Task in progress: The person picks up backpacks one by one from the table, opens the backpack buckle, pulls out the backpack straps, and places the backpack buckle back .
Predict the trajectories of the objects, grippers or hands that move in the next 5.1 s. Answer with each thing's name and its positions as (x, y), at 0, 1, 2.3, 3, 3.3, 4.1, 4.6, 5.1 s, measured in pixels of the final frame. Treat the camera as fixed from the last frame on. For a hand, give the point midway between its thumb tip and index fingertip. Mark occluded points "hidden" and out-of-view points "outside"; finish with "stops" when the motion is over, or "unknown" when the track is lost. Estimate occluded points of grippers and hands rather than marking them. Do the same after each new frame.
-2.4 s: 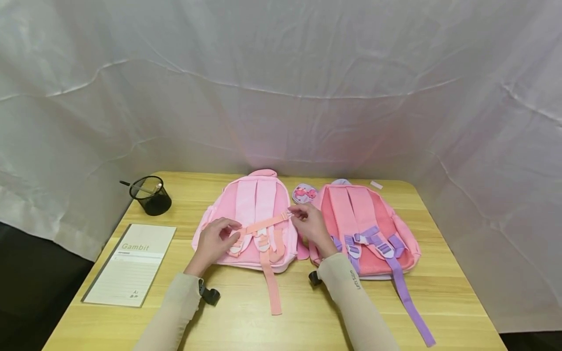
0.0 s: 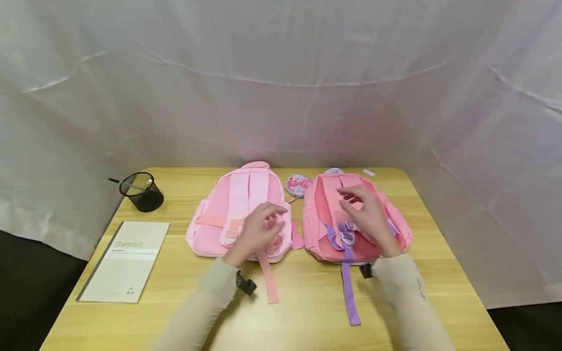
left hand: (287, 218) (353, 224) (350, 226) stops
right hand: (340, 196) (358, 226) (354, 229) (351, 234) (352, 234) (359, 231) (361, 227) (364, 228)

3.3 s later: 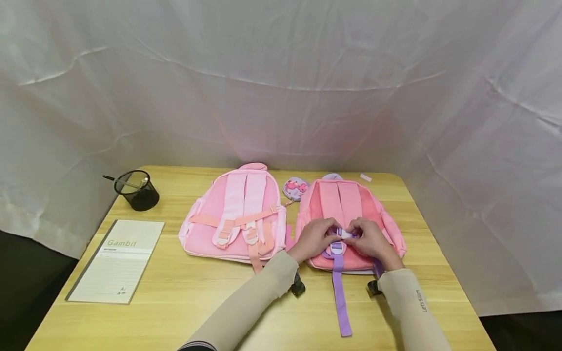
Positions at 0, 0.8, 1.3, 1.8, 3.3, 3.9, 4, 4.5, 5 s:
right hand: (348, 238) (355, 235) (357, 231) (360, 233) (358, 233) (348, 228) (346, 227) (346, 224) (345, 229)

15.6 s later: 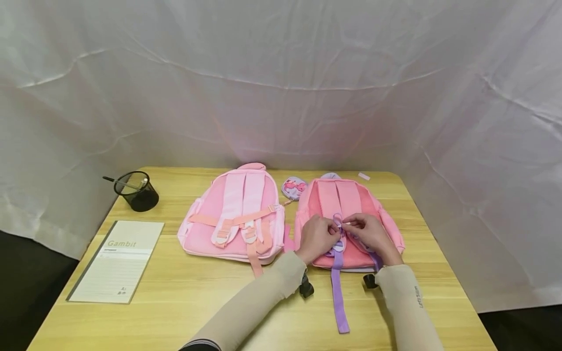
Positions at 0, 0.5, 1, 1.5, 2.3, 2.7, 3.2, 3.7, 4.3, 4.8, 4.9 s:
right hand: (344, 224) (346, 221) (346, 221) (346, 218) (346, 216) (346, 217) (345, 215) (344, 217) (346, 214) stops

